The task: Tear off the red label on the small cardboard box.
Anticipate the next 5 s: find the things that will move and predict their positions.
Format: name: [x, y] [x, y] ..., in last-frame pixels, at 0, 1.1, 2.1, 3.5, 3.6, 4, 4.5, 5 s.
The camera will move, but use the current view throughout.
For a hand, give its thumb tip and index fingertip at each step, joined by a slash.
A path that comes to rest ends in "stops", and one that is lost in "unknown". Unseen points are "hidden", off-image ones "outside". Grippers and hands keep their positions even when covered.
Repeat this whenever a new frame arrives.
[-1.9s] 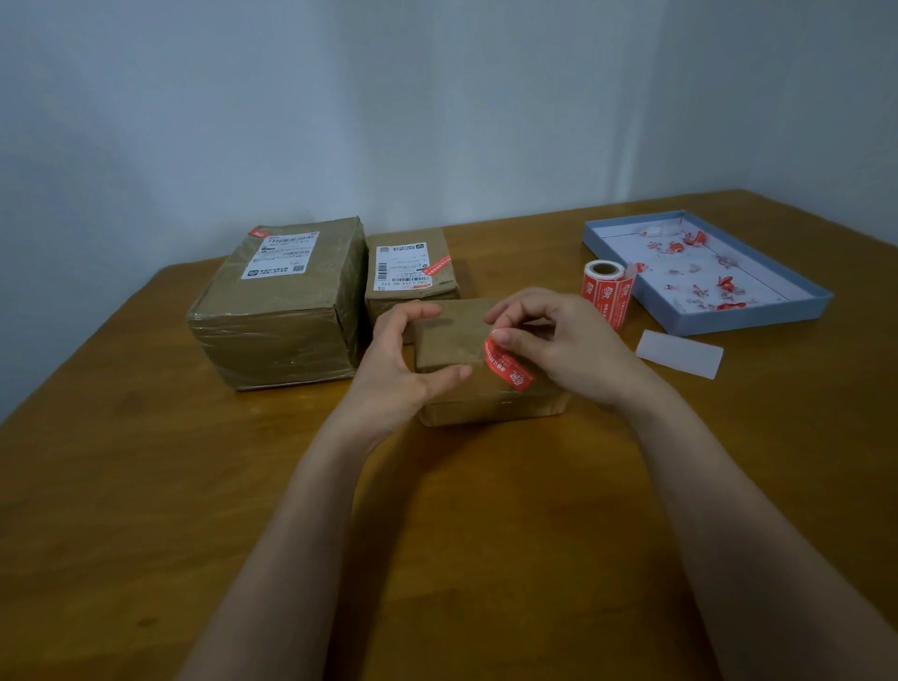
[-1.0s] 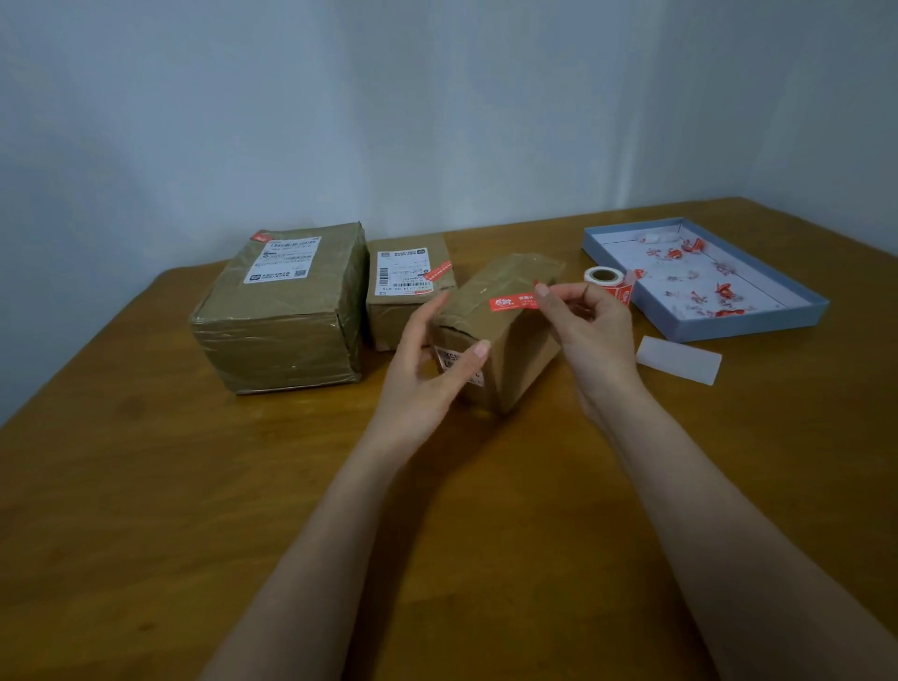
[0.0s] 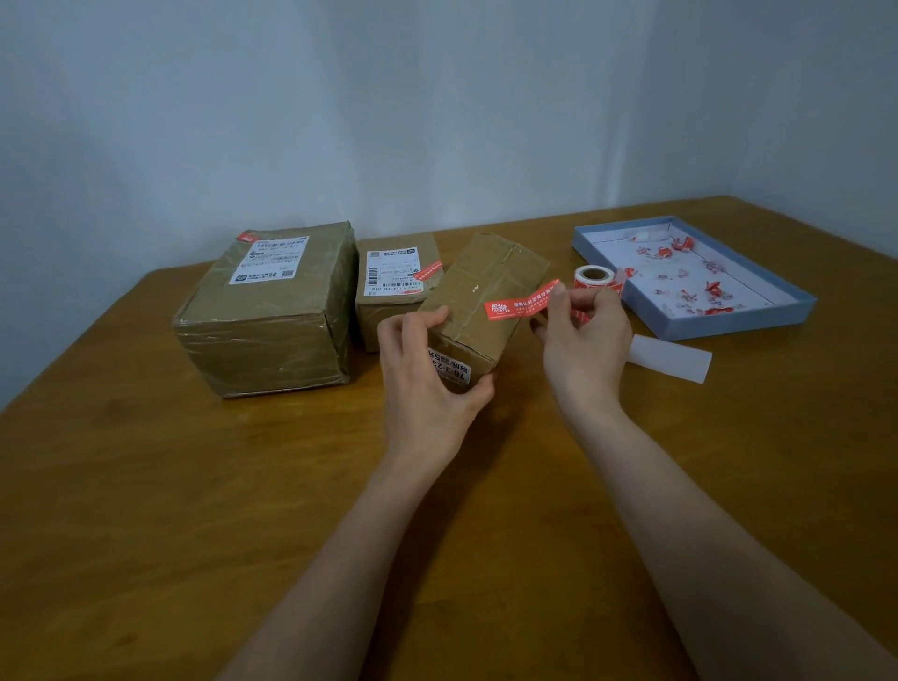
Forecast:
small cardboard box with white end sticker: [480, 316] [485, 312] [466, 321] [483, 372] stops
red label: [523, 303] [530, 295] [551, 276] [486, 290] [487, 289] [475, 287] [479, 290] [453, 313]
left hand: [489, 378]/[442, 313] [492, 383]/[445, 313] [481, 378]/[430, 314] [444, 304]/[443, 311] [441, 297]/[447, 314] [440, 303]/[440, 312] [445, 303]/[450, 312] [426, 300]/[430, 312]
right hand: [556, 280]/[554, 291] [571, 274]/[566, 283] [588, 260]/[587, 271] [536, 269]/[526, 282] [534, 271]/[526, 282] [526, 269]/[521, 279] [527, 274]/[524, 266] [461, 331]/[503, 288]

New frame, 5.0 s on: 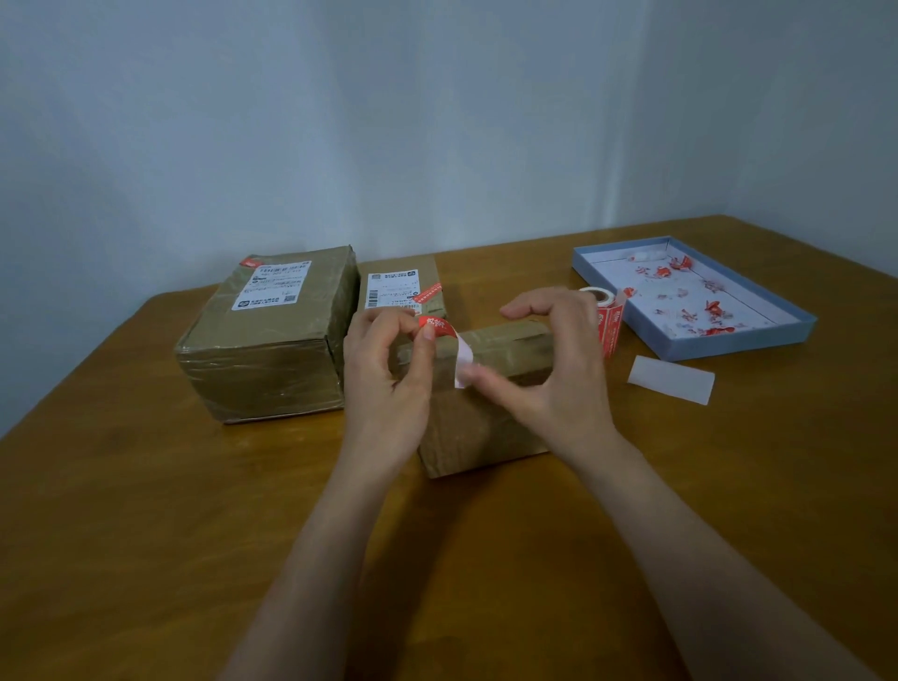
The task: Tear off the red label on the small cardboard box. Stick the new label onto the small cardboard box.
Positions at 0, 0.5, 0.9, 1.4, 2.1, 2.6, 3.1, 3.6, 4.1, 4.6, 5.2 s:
red label: [455, 338] [450, 327] [493, 309] [575, 323] [622, 351] [736, 319] [679, 322] stops
white backing paper: [671, 379] [671, 379] [671, 379] [671, 379] [671, 379] [671, 379] [671, 379] [650, 410] [666, 405] [666, 383] [661, 395]
red label: hidden hidden hidden hidden hidden hidden hidden [645, 393] [650, 380] [655, 365] [645, 368]
left hand: [428, 326]/[432, 338] [424, 328]/[429, 341] [467, 316]/[471, 327] [576, 325]/[580, 343] [638, 353]/[633, 374] [692, 442]/[699, 431] [653, 408]/[670, 400] [649, 403]/[626, 372] [648, 415]/[632, 379] [658, 398]/[623, 370] [644, 399]/[645, 399]
right hand: [462, 357]/[504, 313] [473, 341]/[490, 336] [536, 290]/[536, 271] [585, 326]/[569, 303] [719, 321]/[665, 339] [778, 307]/[790, 299] [761, 345]/[758, 330] [672, 393]/[667, 381] [686, 391]/[674, 362] [695, 371]/[684, 326] [647, 373]/[644, 364]

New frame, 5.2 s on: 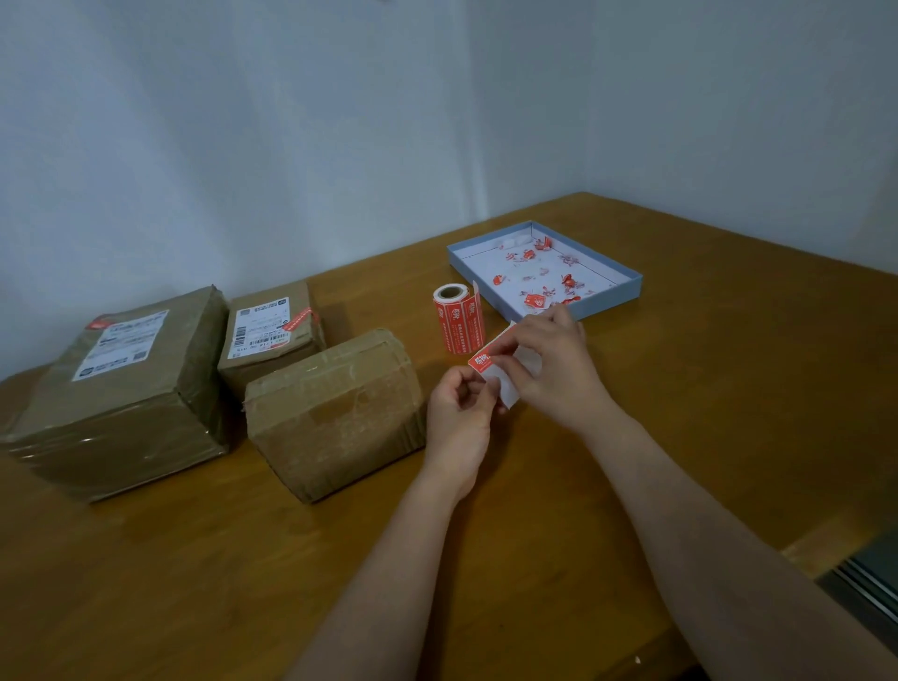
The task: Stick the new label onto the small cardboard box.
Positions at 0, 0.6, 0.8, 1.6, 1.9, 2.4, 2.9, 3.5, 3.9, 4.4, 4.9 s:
white backing paper: [508, 374] [509, 387] [510, 386] [510, 380] [519, 370] [544, 380] stops
red label: [490, 352] [484, 364] [485, 366] [499, 352] [557, 314] [568, 282] [436, 303] [307, 304] [279, 312] [289, 317] [303, 301]
left hand: [495, 380]/[496, 380] [489, 377]/[500, 378] [490, 381]/[503, 374] [488, 384]/[499, 379] [491, 381]/[496, 372] [508, 382]/[495, 354] [420, 299]/[431, 299] [266, 316]/[276, 312] [235, 324]/[247, 318] [242, 330]/[253, 325] [257, 314]/[265, 313]
right hand: [492, 356]/[488, 349] [482, 368]/[482, 356] [481, 369]/[481, 356] [514, 332]/[512, 331] [592, 290]/[582, 294] [598, 279]/[595, 276] [447, 293]/[451, 289] [371, 257]/[368, 254] [330, 284]/[329, 296] [332, 296]/[333, 303] [342, 297]/[344, 304]

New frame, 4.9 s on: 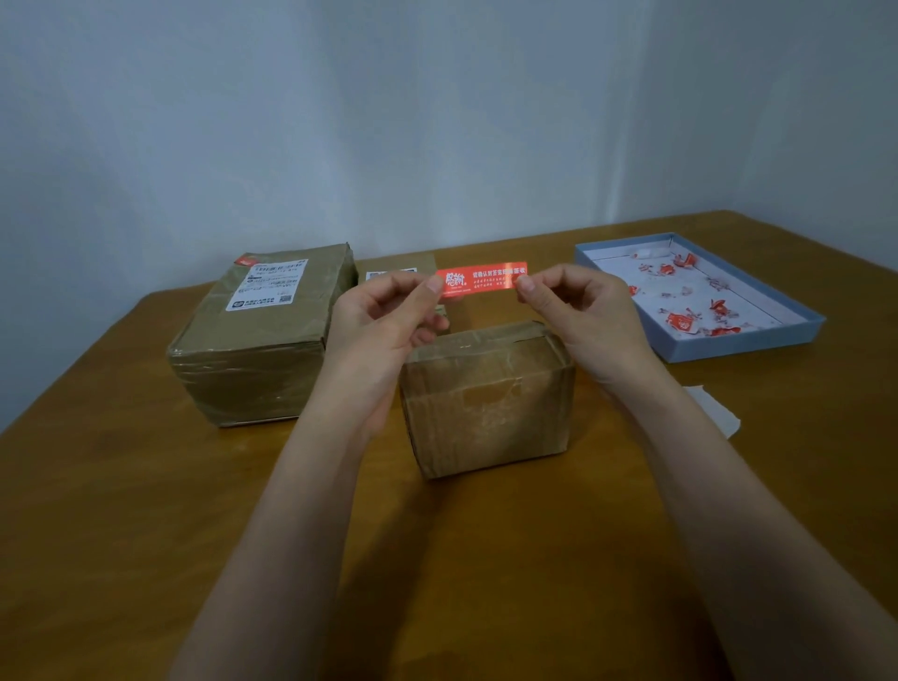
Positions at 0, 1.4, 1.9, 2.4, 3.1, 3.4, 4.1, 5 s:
red label: [483, 278] [470, 348] [468, 352] stops
left hand: [441, 282]/[445, 283] [444, 336]/[437, 349] [443, 338]/[437, 351] [448, 348]/[443, 357] [450, 351]/[427, 353] [438, 347]/[425, 343] [444, 370]/[464, 361] [445, 375]/[461, 374]
right hand: [520, 280]/[516, 288] [507, 331]/[516, 349] [504, 335]/[514, 350] [502, 338]/[516, 352] [499, 339]/[519, 349] [512, 333]/[529, 320] [491, 364]/[471, 352] [521, 336]/[509, 354]

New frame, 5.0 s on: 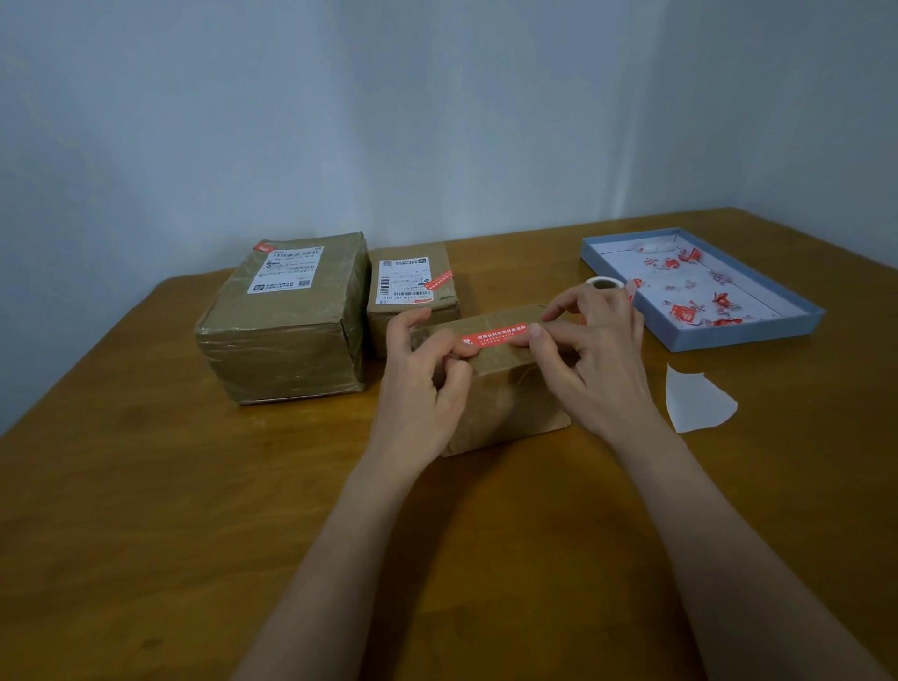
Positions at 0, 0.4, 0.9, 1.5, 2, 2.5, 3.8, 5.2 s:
small cardboard box with white end sticker: [497, 381] [497, 381] [497, 381] [497, 381] [497, 381] [498, 378] [509, 358] [527, 286]
red label: [494, 336] [494, 336] [494, 336] [494, 336] [494, 336] [494, 336] [496, 299] hidden
left hand: [460, 355]/[474, 354] [454, 357]/[463, 358] [454, 359]/[466, 333] [456, 355]/[461, 334] [463, 349]/[446, 336] [482, 370]/[452, 349] [433, 340]/[459, 386] [462, 383]/[481, 361]
right hand: [532, 318]/[520, 337] [547, 312]/[532, 333] [514, 336]/[488, 322] [527, 326]/[513, 323] [555, 308]/[529, 313] [548, 312]/[531, 324] [612, 280]/[583, 297] [547, 343]/[576, 326]

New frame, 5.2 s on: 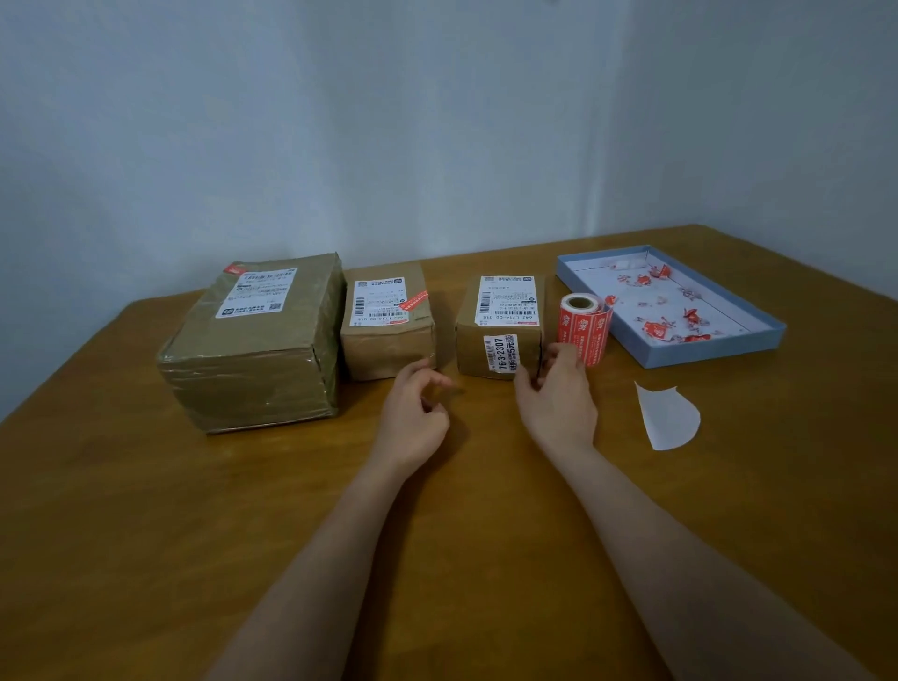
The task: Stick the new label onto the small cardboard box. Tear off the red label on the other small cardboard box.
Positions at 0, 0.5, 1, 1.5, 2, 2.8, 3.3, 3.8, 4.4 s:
small cardboard box with diagonal red label: [387, 319] [387, 319] [390, 315] [401, 353] [407, 396] [440, 414] [437, 409] [411, 406] [412, 405]
left hand: [438, 405]/[457, 382] [393, 379]/[378, 355] [390, 347]/[340, 334] [379, 383]/[361, 370] [366, 422]/[382, 443] [350, 372]/[345, 346] [427, 387]/[413, 360] [419, 394]/[406, 369] [414, 394]/[402, 367]
right hand: [522, 363]/[550, 345] [538, 339]/[552, 338] [415, 382]/[451, 320] [440, 387]/[459, 349] [465, 388]/[481, 349] [530, 400]/[527, 341] [512, 365]/[499, 349] [445, 330]/[429, 340] [430, 351]/[417, 357]

